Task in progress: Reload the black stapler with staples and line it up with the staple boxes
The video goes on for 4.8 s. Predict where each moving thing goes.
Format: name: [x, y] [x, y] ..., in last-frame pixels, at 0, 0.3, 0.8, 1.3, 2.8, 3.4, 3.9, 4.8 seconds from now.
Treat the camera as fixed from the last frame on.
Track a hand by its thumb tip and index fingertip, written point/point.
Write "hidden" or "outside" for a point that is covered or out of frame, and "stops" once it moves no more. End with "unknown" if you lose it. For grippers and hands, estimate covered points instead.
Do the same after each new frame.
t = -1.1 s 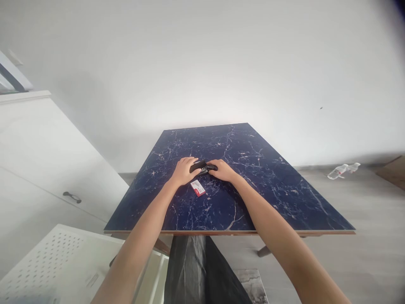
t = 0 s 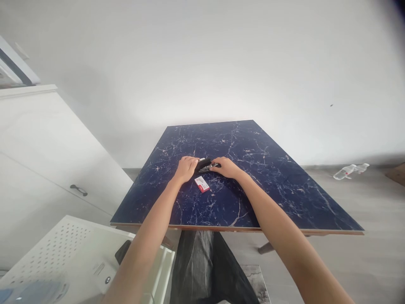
strip of staples: hidden hidden hidden [220, 155] [213, 165] [212, 166] [212, 167] hidden
left hand: [195, 159]/[200, 160] [195, 159]/[199, 162] [194, 158]/[195, 162] [194, 159]/[195, 163] [193, 158]/[193, 166] [193, 159]/[194, 165] [193, 159]/[194, 165] [196, 171]/[196, 162]
right hand: [211, 168]/[210, 166] [220, 167]/[217, 163] [220, 165]/[217, 161] [219, 155]/[224, 156] [215, 167]/[214, 165] [215, 168]/[214, 166] [214, 168]/[214, 167] [216, 172]/[215, 169]

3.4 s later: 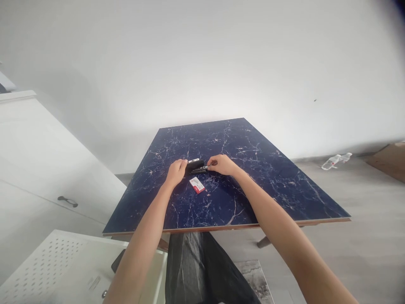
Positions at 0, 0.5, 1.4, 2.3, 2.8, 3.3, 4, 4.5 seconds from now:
black stapler: [196, 166] [195, 167] [194, 168] [209, 164] [213, 166] [211, 170] stops
red and white staple box: [197, 185] [197, 185] [197, 185] [197, 185] [197, 182] [202, 178] [202, 181] [202, 181]
red and white staple box: hidden hidden hidden [182, 167] [182, 167] [182, 167] [187, 171] [190, 171]
left hand: [186, 160]/[188, 167] [186, 160]/[188, 167] [191, 172]/[190, 163] [209, 171]/[205, 160] [200, 192]/[204, 170] [207, 185]/[209, 162] [186, 165]/[184, 166] [195, 177]/[194, 165]
right hand: [209, 168]/[208, 167] [209, 168]/[208, 167] [210, 172]/[209, 169] [219, 162]/[223, 165] [209, 162]/[217, 161] [208, 166]/[214, 164] stops

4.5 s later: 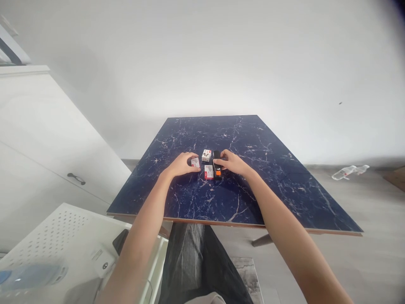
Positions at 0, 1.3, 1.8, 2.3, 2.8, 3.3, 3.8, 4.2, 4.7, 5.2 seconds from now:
black stapler: [217, 165] [218, 165] [217, 164] [218, 165] [218, 165] [218, 165] [218, 164] [245, 153] [283, 150] [285, 151]
red and white staple box: [209, 172] [209, 172] [209, 172] [209, 172] [209, 172] [210, 177] [210, 176] [240, 166] [275, 158] [274, 160]
red and white staple box: [196, 163] [209, 170] [210, 170] [210, 170] [210, 170] [209, 171] [209, 171] [237, 161] [273, 154] [273, 154]
small white printed box: [206, 155] [206, 155] [208, 154] [209, 158] [209, 159] [209, 158] [208, 159] [236, 153] [272, 145] [269, 146]
left hand: [200, 170]/[200, 157] [213, 181]/[216, 160] [209, 162]/[211, 152] [208, 161]/[209, 155] [209, 164]/[211, 156] [207, 182]/[212, 158] [210, 182]/[211, 155] [239, 173]/[238, 149] unknown
right hand: [214, 160]/[221, 159] [214, 160]/[221, 160] [214, 160]/[221, 159] [214, 160]/[221, 160] [214, 160]/[221, 160] [214, 160]/[221, 160] [215, 160]/[220, 158] [243, 160]/[246, 151] [284, 157]/[288, 150] [257, 163]/[249, 152]

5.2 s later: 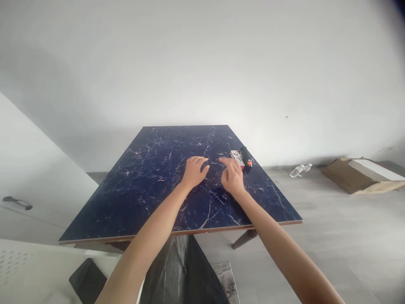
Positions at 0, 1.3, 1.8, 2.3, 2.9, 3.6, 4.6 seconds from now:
black stapler: [246, 158] [246, 158] [246, 158] [246, 158] [246, 158] [204, 155] [145, 161]
red and white staple box: [240, 165] [240, 165] [240, 165] [240, 165] [240, 165] [198, 167] hidden
red and white staple box: [239, 161] [239, 161] [239, 161] [239, 161] [239, 161] [198, 162] hidden
small white printed box: [235, 155] [235, 155] [235, 155] [235, 155] [235, 155] [195, 155] [132, 160]
left hand: [207, 166]/[208, 160] [186, 169]/[187, 167] [186, 169]/[188, 166] [186, 169]/[188, 166] [182, 167]/[184, 162] [148, 164]/[148, 157] [143, 163]/[143, 161]
right hand: [224, 171]/[217, 161] [191, 171]/[186, 171] [192, 171]/[185, 171] [191, 171]/[184, 171] [207, 162]/[205, 157] [204, 161]/[206, 162] [156, 170]/[154, 169]

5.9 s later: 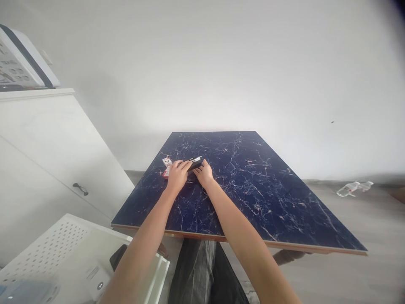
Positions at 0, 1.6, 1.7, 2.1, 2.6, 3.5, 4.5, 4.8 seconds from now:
black stapler: [194, 164] [184, 164] [184, 164] [183, 164] [179, 164] stops
left hand: [187, 170]/[194, 163] [184, 167]/[182, 161] [184, 167]/[182, 161] [183, 168]/[181, 161] [180, 167]/[178, 161] [157, 165]/[156, 162] [149, 163]/[157, 167] [162, 159]/[157, 157]

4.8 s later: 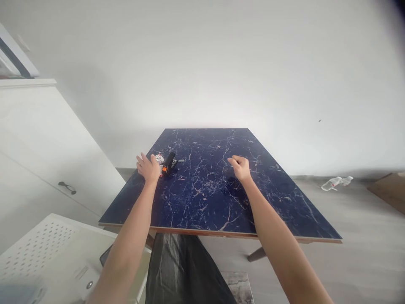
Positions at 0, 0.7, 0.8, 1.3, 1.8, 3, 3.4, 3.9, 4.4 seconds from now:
black stapler: [169, 164] [172, 163] [176, 163] [197, 175] stops
small white printed box: [159, 159] [170, 156] [173, 156] [198, 167] stops
strip of staples: [182, 160] [184, 160] [188, 161] hidden hidden [219, 165] [215, 171] stops
left hand: [152, 157]/[146, 154] [168, 155]/[173, 156] [170, 154]/[175, 156] [195, 163]/[201, 166] [188, 164]/[195, 164] [196, 176]/[197, 172] [200, 181]/[198, 174] stops
right hand: [231, 159]/[239, 166] [216, 164]/[226, 170] [215, 164]/[225, 171] [214, 174]/[207, 163] [206, 180]/[208, 177] [217, 167]/[216, 165] [217, 170]/[215, 168] [218, 174]/[216, 172] [217, 172]/[216, 172]

